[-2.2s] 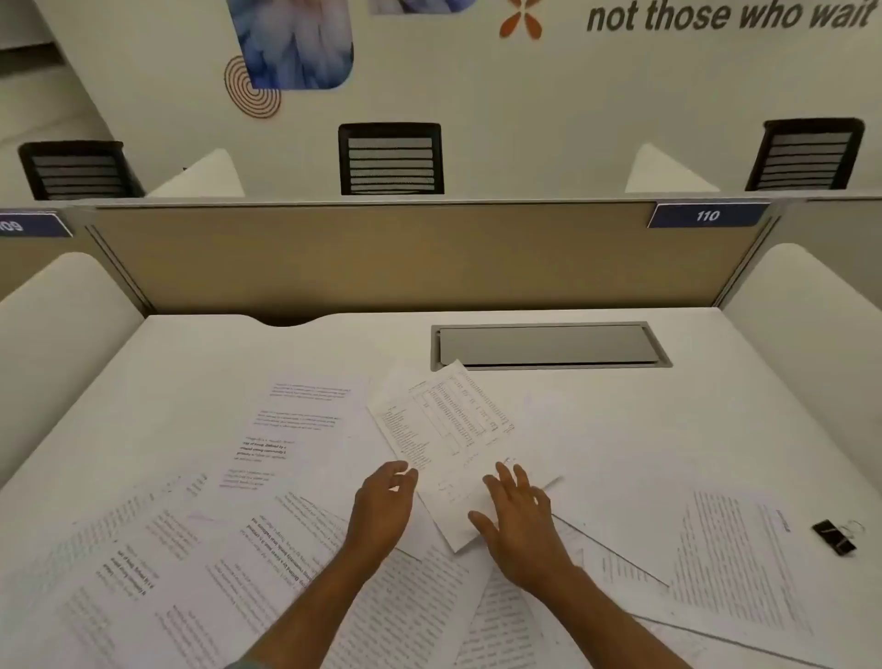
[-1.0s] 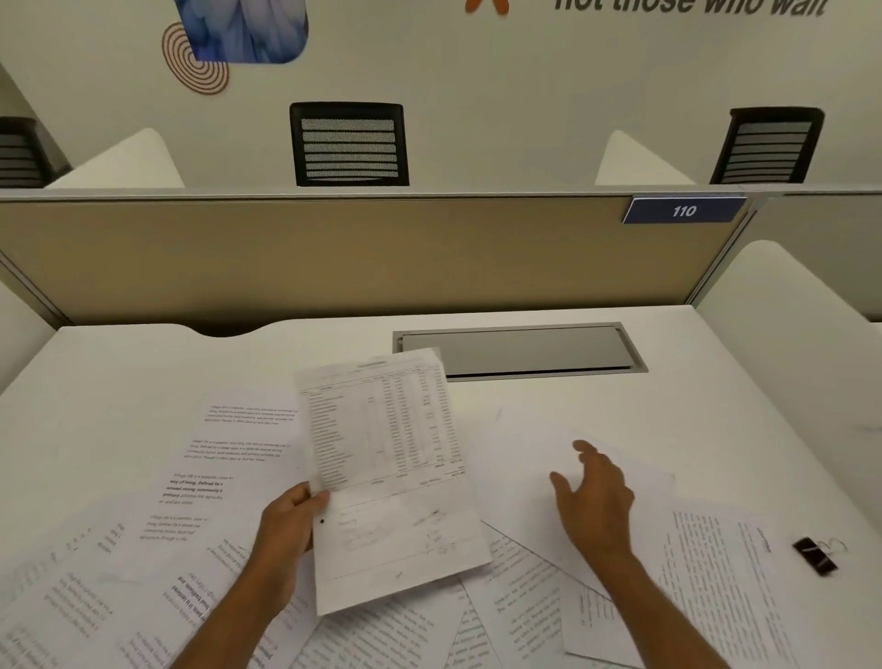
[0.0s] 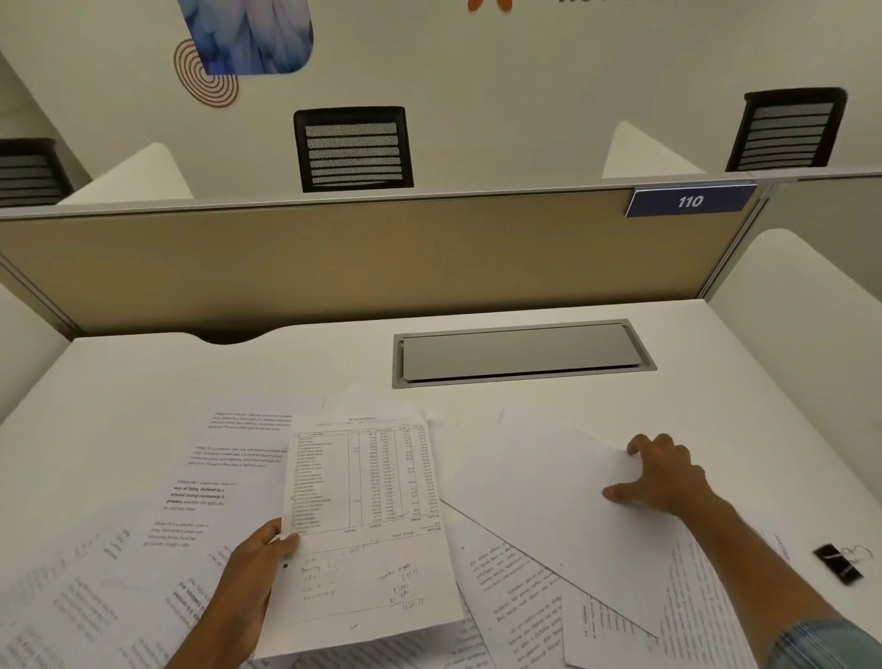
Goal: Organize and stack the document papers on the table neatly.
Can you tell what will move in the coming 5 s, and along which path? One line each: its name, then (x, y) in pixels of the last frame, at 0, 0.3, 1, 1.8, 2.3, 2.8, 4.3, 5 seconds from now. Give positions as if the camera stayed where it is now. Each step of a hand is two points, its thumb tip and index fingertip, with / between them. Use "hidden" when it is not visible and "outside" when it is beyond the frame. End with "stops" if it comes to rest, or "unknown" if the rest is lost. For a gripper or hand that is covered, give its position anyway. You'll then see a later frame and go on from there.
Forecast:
sheet with printed table: (361, 531) (362, 543) (366, 568) hidden hidden hidden hidden hidden
blank white sheet: (565, 510) (561, 512) (526, 493) (369, 599) (401, 609) (442, 636) hidden hidden
printed text sheet: (689, 607) (689, 607) (689, 607) (689, 607) (685, 609) (705, 608) outside outside
printed text sheet: (517, 600) (517, 600) (517, 600) (517, 600) (517, 600) (517, 600) (571, 620) (598, 551)
left hand: (294, 542)/(307, 523) (292, 551)/(302, 531) (289, 582)/(304, 559) (302, 608)/(309, 577) (333, 623)/(333, 590) (363, 659)/(359, 621) outside/(360, 654) outside
right hand: (602, 493)/(632, 456) (602, 496)/(631, 472) (611, 541)/(608, 540) (566, 600)/(578, 578) (682, 574)/(686, 494) (686, 570)/(693, 517) (617, 654)/(666, 598) (700, 627)/(696, 618)

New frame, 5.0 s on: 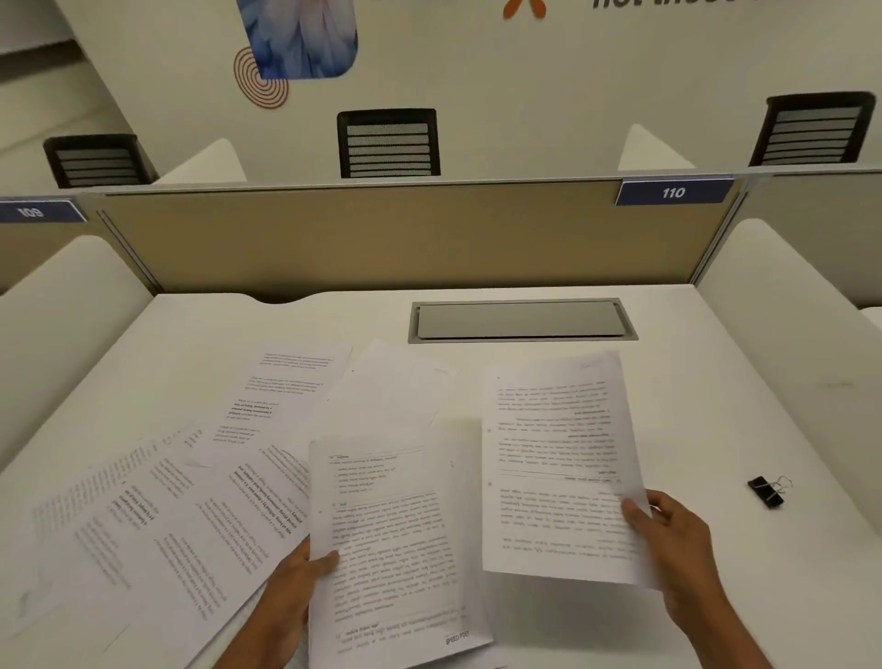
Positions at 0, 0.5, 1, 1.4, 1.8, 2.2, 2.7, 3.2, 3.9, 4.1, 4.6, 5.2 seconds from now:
printed text sheet: (562, 469) (393, 549) (273, 527) (251, 526) (265, 521) (304, 525) hidden hidden hidden hidden hidden hidden
printed text sheet: hidden hidden (423, 584) (420, 567) (456, 538) (476, 462) (307, 541) (267, 496) (272, 504) (271, 506) (272, 507) (253, 514)
blank white sheet: (386, 397) (386, 397) (386, 397) (386, 397) (386, 397) (386, 397) (386, 397) (386, 397) (386, 397) (389, 407) (381, 411) (426, 371)
left hand: (340, 560)/(342, 537) (344, 549)/(350, 534) (211, 562)/(216, 537) (181, 554)/(184, 528) (188, 541)/(194, 514) (229, 536)/(237, 511) (242, 530)/(258, 522) (206, 494)/(217, 476) (209, 498)/(212, 484) (210, 499)/(213, 485) (210, 497)/(212, 483) (189, 512)/(201, 496)
right hand: (624, 507)/(622, 501) (454, 543)/(449, 544) (430, 565)/(477, 514) (433, 572)/(479, 516) (509, 526)/(503, 528) (539, 483)/(537, 480) (376, 528)/(373, 525) (382, 467)/(413, 453) (366, 480)/(406, 454) (372, 479)/(411, 446) (372, 457)/(393, 444) (427, 418)/(442, 403)

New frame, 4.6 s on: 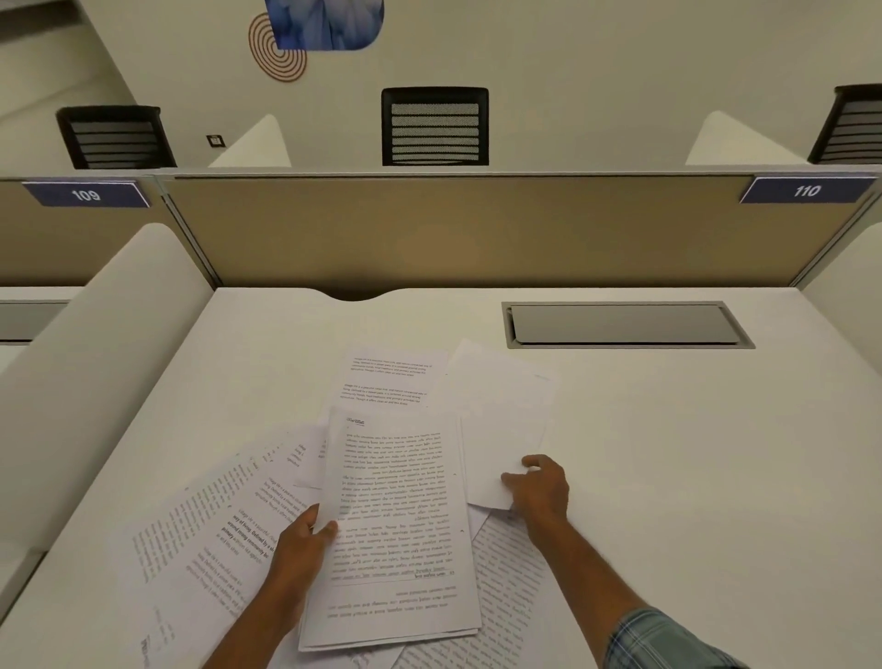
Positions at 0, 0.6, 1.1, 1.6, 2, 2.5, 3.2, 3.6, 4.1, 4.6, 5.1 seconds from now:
printed text sheet: (393, 531) (376, 540) hidden hidden hidden hidden hidden hidden hidden hidden hidden
blank white sheet: (499, 425) (559, 385) (380, 531) (302, 530) (329, 575) (347, 581) (294, 599) hidden hidden hidden hidden
densely printed text sheet: (503, 600) (503, 600) (503, 600) (503, 600) (479, 616) (508, 593) (431, 527) (348, 582) (339, 580) (338, 580) (289, 570)
sheet with bold paragraph: (444, 524) (444, 524) (444, 524) (444, 524) (444, 524) (444, 524) (444, 524) (444, 524) (436, 532) (427, 529) (529, 452)
left hand: (333, 523)/(325, 505) (315, 541)/(320, 521) (334, 518)/(325, 505) (248, 550)/(240, 520) (267, 596)/(261, 571) (288, 602)/(280, 570) (279, 582)/(282, 558) (290, 593)/(293, 567) (270, 599)/(272, 566) (271, 598)/(273, 567) (223, 599)/(227, 564)
right hand: (505, 479)/(523, 464) (581, 441)/(591, 423) (450, 557)/(440, 532) (538, 560)/(584, 539) (515, 578)/(557, 560) (563, 592)/(551, 600) (507, 521)/(496, 528) (405, 538)/(407, 550) (457, 530)/(484, 527) (438, 561)/(444, 549) (577, 475)/(576, 464)

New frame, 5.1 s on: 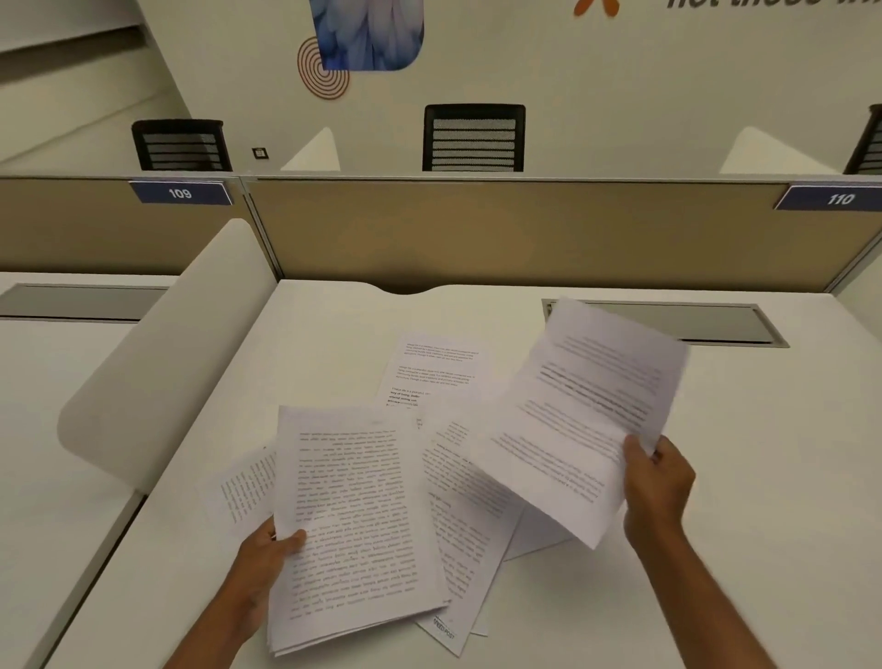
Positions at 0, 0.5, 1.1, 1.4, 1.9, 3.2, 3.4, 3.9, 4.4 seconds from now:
densely printed text sheet: (354, 524) (331, 471) hidden hidden hidden hidden hidden hidden hidden
sheet with bold paragraph: (582, 418) (398, 512) (386, 519) (386, 520) (379, 505) hidden hidden hidden hidden
text sheet with logo: (466, 510) (466, 510) (489, 504) (480, 496) (532, 441) (384, 502) (384, 505) (372, 515) (366, 523)
blank white sheet: (535, 531) (535, 531) (535, 531) (535, 531) (535, 531) (504, 450) (512, 453) (521, 455) (526, 461)
left hand: (305, 538)/(305, 511) (321, 501)/(335, 500) (325, 528)/(322, 507) (324, 528)/(319, 505) (318, 520)/(318, 497) (330, 511)/(327, 491) (331, 515)/(328, 494) (319, 523)/(314, 505) (313, 533)/(311, 515)
right hand: (625, 442)/(623, 434) (458, 499)/(451, 487) (498, 488)/(523, 490) (484, 516)/(478, 506) (581, 446)/(580, 433) (535, 500)/(582, 469) (538, 498)/(584, 474) (542, 497)/(584, 479) (571, 489)/(580, 489)

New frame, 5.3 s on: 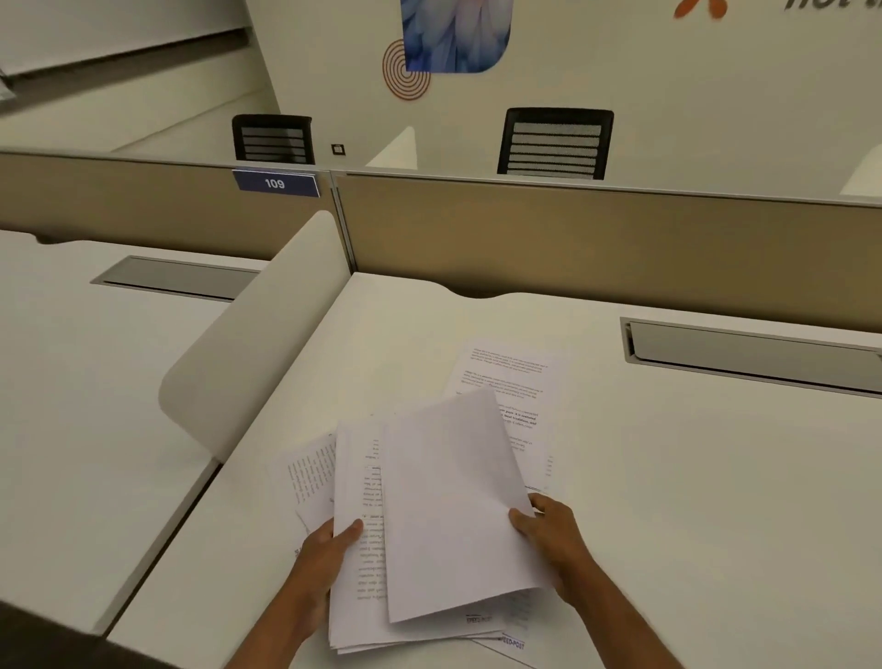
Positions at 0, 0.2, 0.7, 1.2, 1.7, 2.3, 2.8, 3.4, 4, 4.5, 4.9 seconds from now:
blank white sheet: (458, 508) (428, 515) (403, 512) (404, 455) (435, 448) (433, 446) (417, 455) hidden hidden hidden hidden
sheet with bold paragraph: (507, 407) (507, 407) (507, 407) (507, 407) (507, 394) (509, 391) (614, 413) (560, 513) (550, 558) (556, 573) (460, 541)
left hand: (360, 524)/(366, 517) (356, 506)/(362, 508) (351, 524)/(344, 503) (363, 464)/(362, 451) (391, 447)/(386, 435) (389, 447)/(385, 435) (374, 458)/(359, 436) (454, 504)/(450, 486) (462, 535)/(456, 509) (493, 566)/(483, 533) (413, 550)/(414, 526)
right hand: (514, 513)/(509, 501) (487, 517)/(483, 508) (511, 487)/(522, 484) (543, 434)/(564, 431) (541, 414)/(560, 416) (547, 431)/(540, 430) (673, 464)/(665, 457) (620, 532)/(606, 529) (597, 554)/(607, 536) (567, 561)/(560, 533) (508, 513)/(499, 512)

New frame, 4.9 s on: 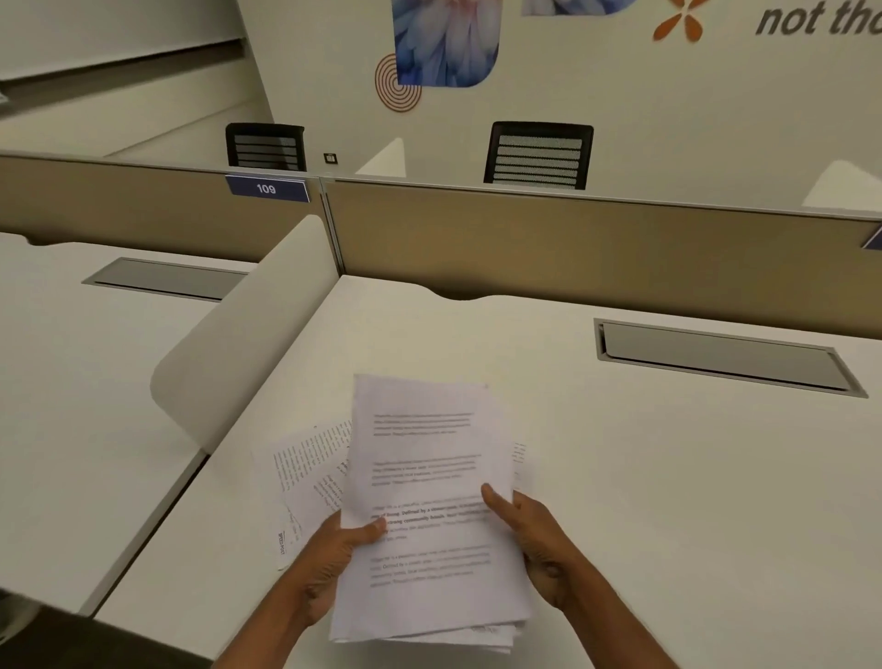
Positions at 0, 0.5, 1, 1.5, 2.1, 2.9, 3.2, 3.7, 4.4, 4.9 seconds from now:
sheet with bold paragraph: (430, 508) (318, 471) (333, 484) (326, 477) (329, 496) hidden hidden hidden hidden hidden
sheet with bold paragraph: (328, 494) (328, 494) (356, 432) (376, 426) (385, 437) (302, 487) (330, 498) (338, 498) (385, 493) (430, 507)
text sheet with logo: (480, 529) (480, 529) (480, 529) (480, 529) (480, 529) (480, 529) (480, 529) (468, 515) (599, 489) (512, 523)
left hand: (391, 527)/(393, 507) (284, 491)/(292, 476) (293, 497)/(298, 490) (289, 495)/(297, 484) (308, 517)/(316, 506) (309, 518)/(314, 512) (305, 518)/(308, 509) (308, 517)/(309, 507) (342, 509)/(347, 495) (414, 512)/(419, 501)
right hand: (478, 490)/(471, 491) (472, 487)/(477, 497) (452, 473)/(454, 483) (463, 485)/(452, 481) (505, 460)/(500, 459) (408, 474)/(408, 483) (512, 494)/(537, 494) (491, 509)/(497, 512) (664, 527)/(654, 519) (579, 540)/(568, 537)

